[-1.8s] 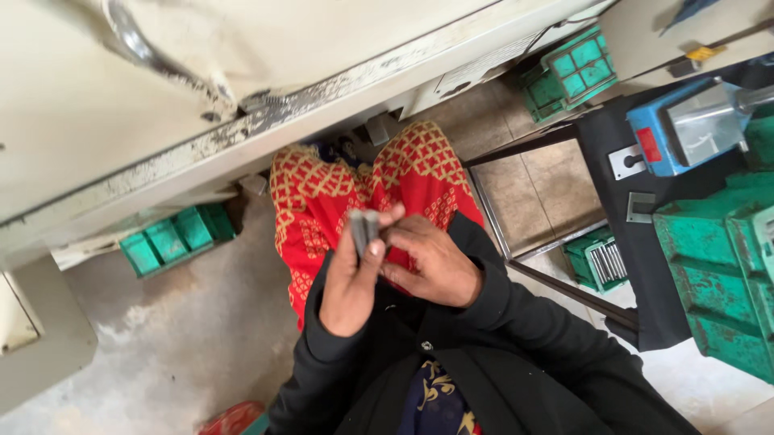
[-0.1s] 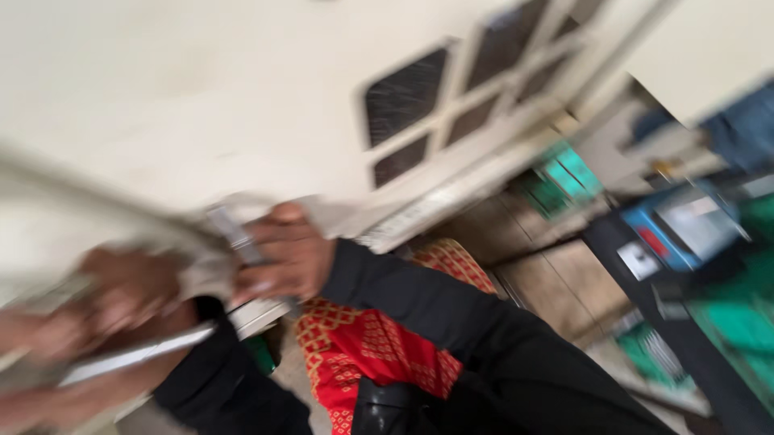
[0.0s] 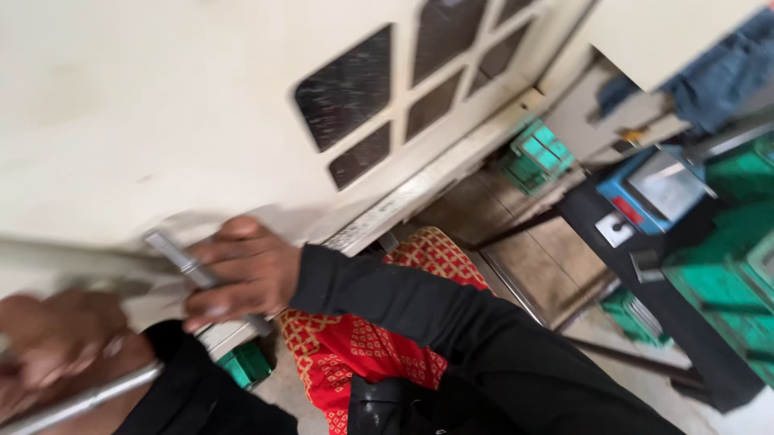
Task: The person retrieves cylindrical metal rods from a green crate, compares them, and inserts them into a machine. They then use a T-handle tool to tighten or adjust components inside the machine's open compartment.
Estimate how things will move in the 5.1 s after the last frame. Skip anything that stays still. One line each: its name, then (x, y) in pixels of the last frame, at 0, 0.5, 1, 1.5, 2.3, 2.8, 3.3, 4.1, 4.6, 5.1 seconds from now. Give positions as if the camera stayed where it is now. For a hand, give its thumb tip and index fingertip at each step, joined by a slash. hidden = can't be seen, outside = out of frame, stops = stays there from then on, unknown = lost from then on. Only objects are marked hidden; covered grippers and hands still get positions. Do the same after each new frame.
stepped steel rod: (58, 411) (33, 416) (37, 415) (44, 423) (50, 419) (61, 408) (59, 407) (56, 397) (61, 396) (79, 383)
stepped steel rod: (206, 280) (208, 278) (222, 276) (223, 279) (223, 280) (221, 279) (221, 278) (218, 271) (208, 278) (210, 279)
left hand: outside/(43, 349) outside/(32, 385) outside/(80, 356) outside/(72, 372) outside/(73, 360) outside/(73, 351) outside/(77, 341) outside/(78, 326) outside/(80, 334) outside/(93, 316)
right hand: (196, 328)/(202, 308) (191, 326)/(193, 310) (196, 316)/(201, 310) (195, 324)/(201, 312) (192, 322)/(199, 313) (194, 322)/(197, 313) (197, 318)/(190, 315) (203, 306)/(198, 302) (194, 314)/(189, 310) (190, 315)/(188, 314)

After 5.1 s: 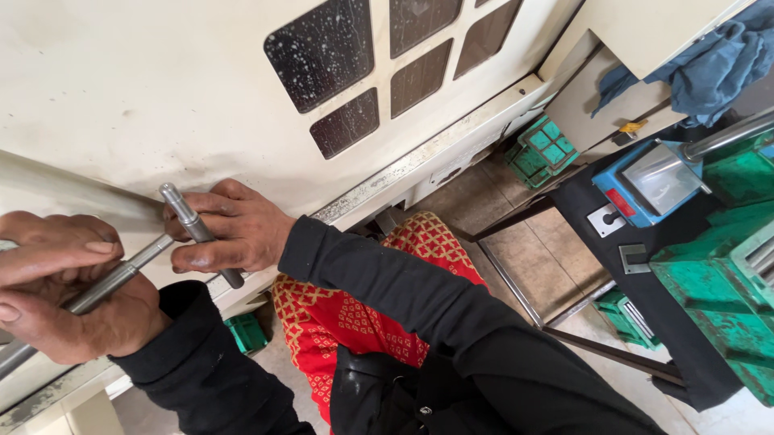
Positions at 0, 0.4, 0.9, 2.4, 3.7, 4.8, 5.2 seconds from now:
stepped steel rod: (75, 307) (82, 303) (84, 302) (95, 305) (87, 309) (90, 310) (93, 308)
left hand: (2, 303)/(91, 252) (18, 295)/(87, 245) (30, 291)/(106, 245) (31, 306)/(112, 250) (32, 333)/(97, 262) (27, 330)/(96, 262) (20, 327)/(100, 254)
right hand: (182, 266)/(178, 263) (183, 264)/(181, 262) (187, 265)/(178, 262) (190, 272)/(183, 267) (186, 271)/(169, 277) (183, 270)/(171, 277) (185, 265)/(176, 272)

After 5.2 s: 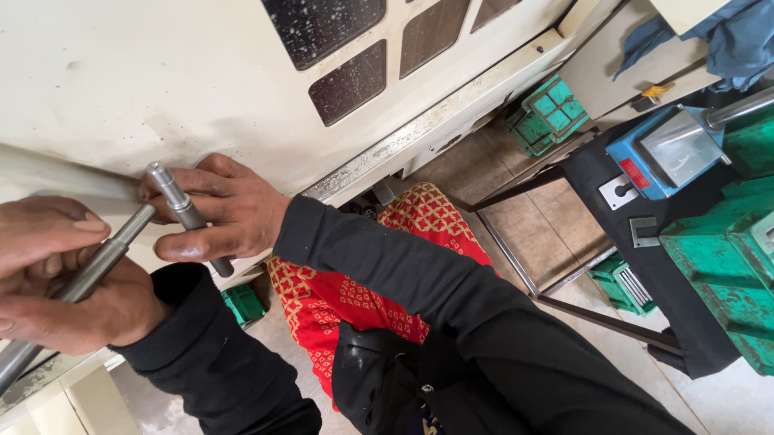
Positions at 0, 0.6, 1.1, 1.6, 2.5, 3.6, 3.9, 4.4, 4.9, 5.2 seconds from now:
stepped steel rod: (190, 219) (202, 214) (206, 213) (215, 208) stops
left hand: outside/(75, 233) (1, 322)/(100, 223) (18, 313)/(92, 222) (14, 303)/(111, 208) (10, 306)/(116, 204) (14, 304)/(112, 208) (11, 312)/(114, 203) stops
right hand: (173, 243)/(164, 252) (178, 242)/(168, 246) (178, 243)/(173, 245) (181, 238)/(180, 241) (182, 237)/(180, 239) (180, 239)/(180, 239) (180, 236)/(182, 240) (175, 224)/(180, 239) stops

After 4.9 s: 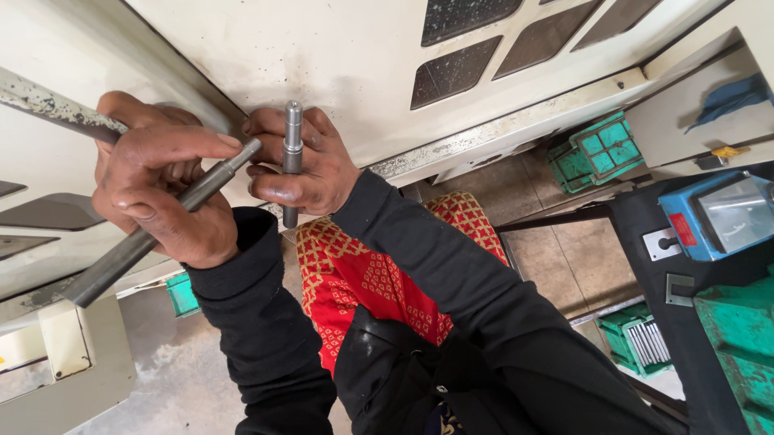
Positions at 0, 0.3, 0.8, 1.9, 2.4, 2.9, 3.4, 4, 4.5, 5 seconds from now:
left hand: (119, 209)/(219, 137) (122, 214)/(216, 137) (119, 213)/(216, 140) (127, 209)/(219, 137) (124, 209)/(218, 138) (123, 209)/(220, 138) (128, 205)/(218, 140) (132, 206)/(217, 135) (130, 202)/(217, 134) (132, 192)/(218, 132)

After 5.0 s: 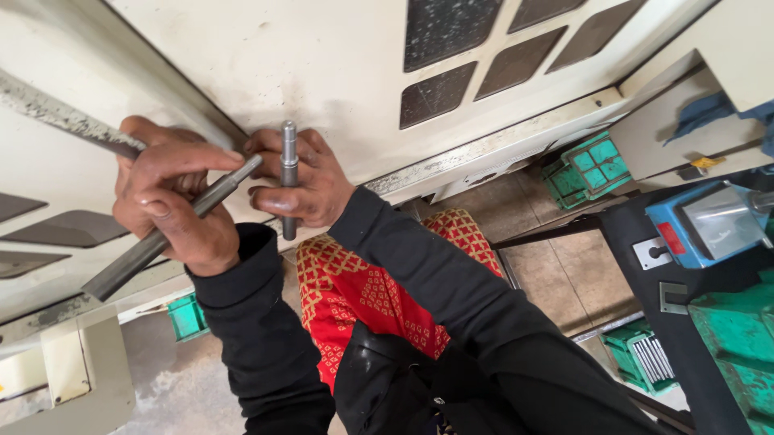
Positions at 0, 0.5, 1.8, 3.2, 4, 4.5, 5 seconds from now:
left hand: (145, 205)/(222, 153) (144, 203)/(216, 153) (152, 198)/(224, 150) (156, 197)/(227, 150) (164, 196)/(233, 150) (161, 199)/(233, 149) (157, 202)/(231, 148)
right hand: (253, 202)/(256, 203) (251, 202)/(255, 201) (250, 197)/(256, 198) (248, 184)/(255, 197) stops

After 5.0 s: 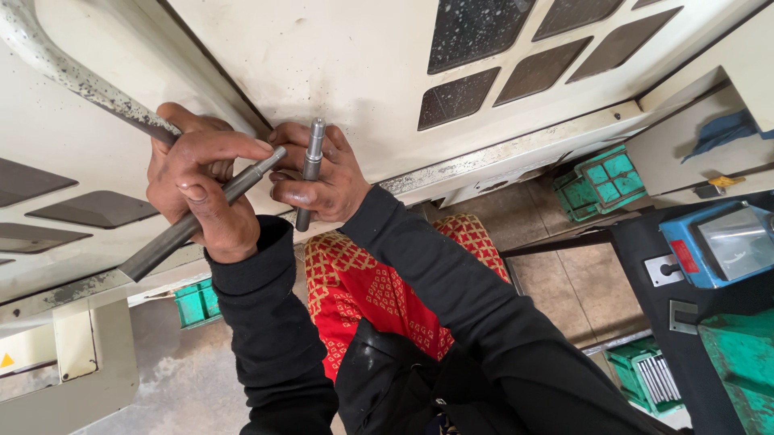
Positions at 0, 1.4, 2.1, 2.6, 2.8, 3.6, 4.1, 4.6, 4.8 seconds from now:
stepped steel rod: (209, 208) (212, 202) (217, 203) (224, 193) (233, 185) (236, 178) (225, 200) (218, 202) (216, 201)
stepped steel rod: (310, 174) (319, 172) (343, 166) (355, 153) (335, 151) (323, 163) (321, 173) (319, 180) (320, 181)
left hand: (185, 189)/(255, 141) (193, 183)/(267, 141) (204, 189)/(286, 146) (220, 168)/(289, 136) (228, 147)/(289, 120) (221, 161)/(278, 135) (209, 192)/(274, 146) (204, 197)/(269, 152) (203, 197)/(268, 151)
right hand: (268, 177)/(276, 190) (274, 186)/(285, 186) (318, 179)/(311, 150) (326, 155)/(298, 130) (303, 167)/(297, 117) (273, 160)/(287, 173) (269, 177)/(276, 187) (270, 172)/(279, 192) (273, 171)/(286, 191)

